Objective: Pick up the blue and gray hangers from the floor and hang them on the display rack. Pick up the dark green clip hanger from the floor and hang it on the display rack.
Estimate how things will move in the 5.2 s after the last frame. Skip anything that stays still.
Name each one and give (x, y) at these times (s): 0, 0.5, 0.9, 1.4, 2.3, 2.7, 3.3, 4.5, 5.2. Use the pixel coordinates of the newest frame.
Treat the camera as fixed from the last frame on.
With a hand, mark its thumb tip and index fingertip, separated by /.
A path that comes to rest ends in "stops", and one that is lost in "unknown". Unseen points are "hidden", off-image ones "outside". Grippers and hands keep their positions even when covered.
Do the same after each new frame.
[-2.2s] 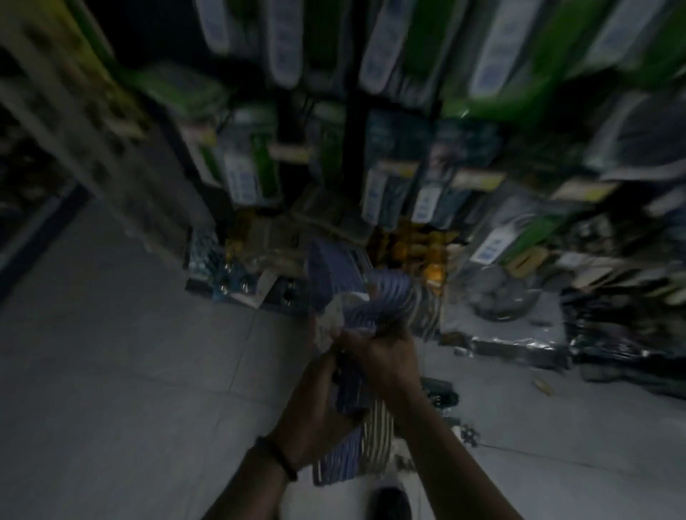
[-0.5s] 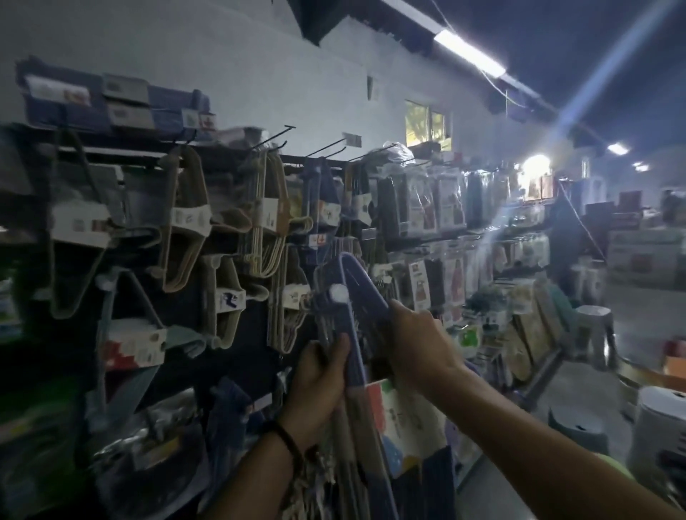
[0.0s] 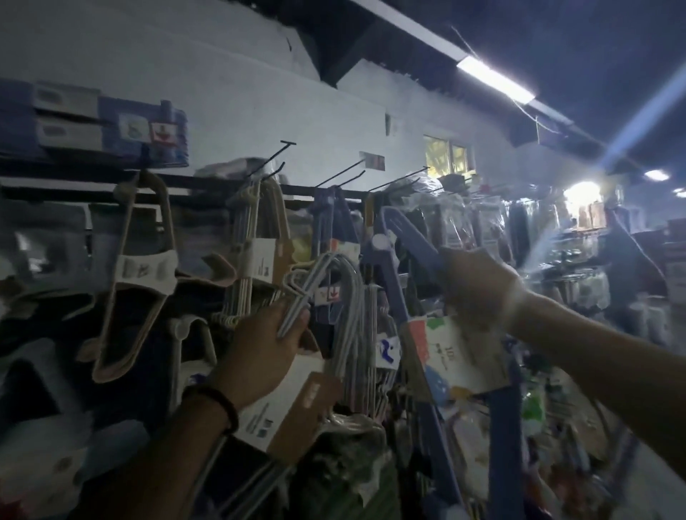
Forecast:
blue plastic hanger bundle: (450, 356) (394, 275) (377, 242) (364, 242) (342, 262) (342, 262) (342, 262) (342, 262) hidden
gray hanger bundle with brown and white label: (292, 399) (336, 300) (352, 269) (353, 274) (327, 267) (304, 268) (288, 260) (276, 262) hidden
left hand: (304, 310)/(308, 326) (361, 248)/(366, 251) (377, 221)/(366, 226) (369, 224)/(364, 232) (317, 199)/(323, 207) (290, 202)/(293, 208) (273, 191)/(274, 204) (270, 228)/(269, 224) outside
right hand: (444, 273)/(441, 269) (398, 233)/(395, 230) (376, 204)/(378, 198) (379, 204)/(381, 196) (355, 182)/(357, 188) (304, 186)/(312, 175) (303, 187)/(311, 190) (286, 212)/(292, 206) outside

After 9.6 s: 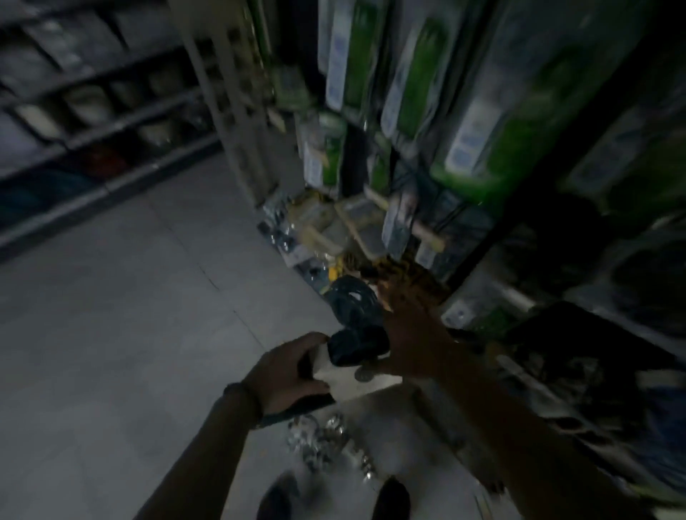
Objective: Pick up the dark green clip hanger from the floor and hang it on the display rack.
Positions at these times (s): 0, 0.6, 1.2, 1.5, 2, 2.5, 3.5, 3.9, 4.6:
dark green hanger bundle: (352, 368) outside hidden hidden hidden hidden hidden hidden hidden
left hand: (332, 386)/(333, 344) (573, 374)/(574, 440) unknown
right hand: (352, 371)/(360, 311) outside unknown

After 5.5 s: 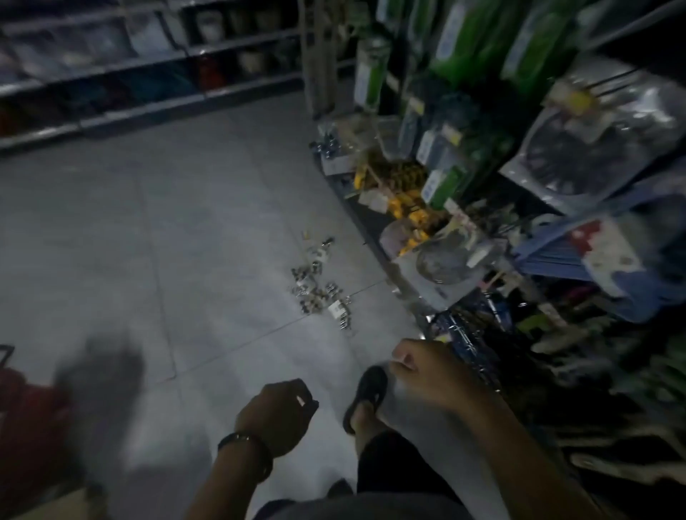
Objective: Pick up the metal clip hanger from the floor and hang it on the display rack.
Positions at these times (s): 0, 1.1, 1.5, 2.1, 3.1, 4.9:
metal clip hanger pack: (338, 310) (338, 310) (331, 305) (331, 287) (285, 289) (301, 288)
metal clip hanger pack: (309, 292) (309, 292) (309, 292) (309, 292) (308, 289) (333, 290)
left hand: (317, 399)/(311, 405) (321, 308)/(322, 299) (313, 318)/(320, 305) (327, 282)/(329, 285) (284, 288)/(286, 287) (295, 285)/(297, 288)
right hand: (392, 366)/(399, 366) (347, 305)/(350, 306) (334, 307)/(335, 314) (332, 290)/(332, 285) (310, 282)/(311, 278) (328, 287)/(327, 290)

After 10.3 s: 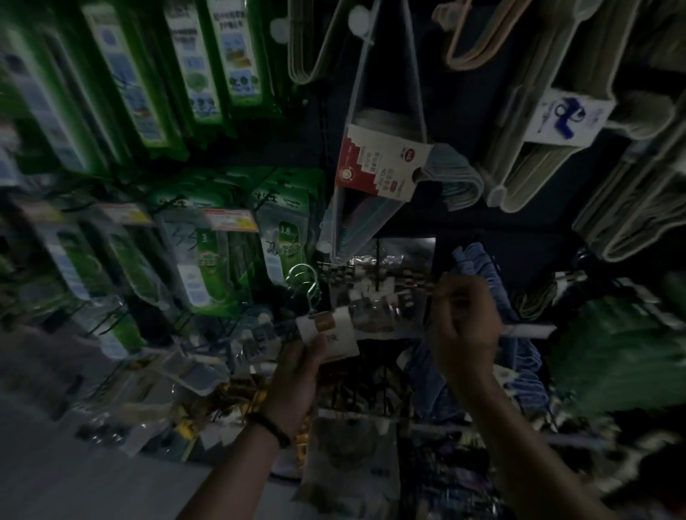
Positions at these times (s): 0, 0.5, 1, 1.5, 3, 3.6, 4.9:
metal clip hanger pack: (327, 333) (363, 367) (428, 374) (410, 361) (378, 286) hidden hidden
left hand: (322, 336)/(333, 328) (368, 375)/(375, 370) (320, 309)/(318, 311) (370, 307)/(363, 297) (358, 318)/(354, 300) outside outside
right hand: (446, 291)/(443, 294) (376, 368)/(371, 354) (435, 365)/(433, 355) (416, 361)/(412, 351) (395, 303)/(399, 284) outside outside

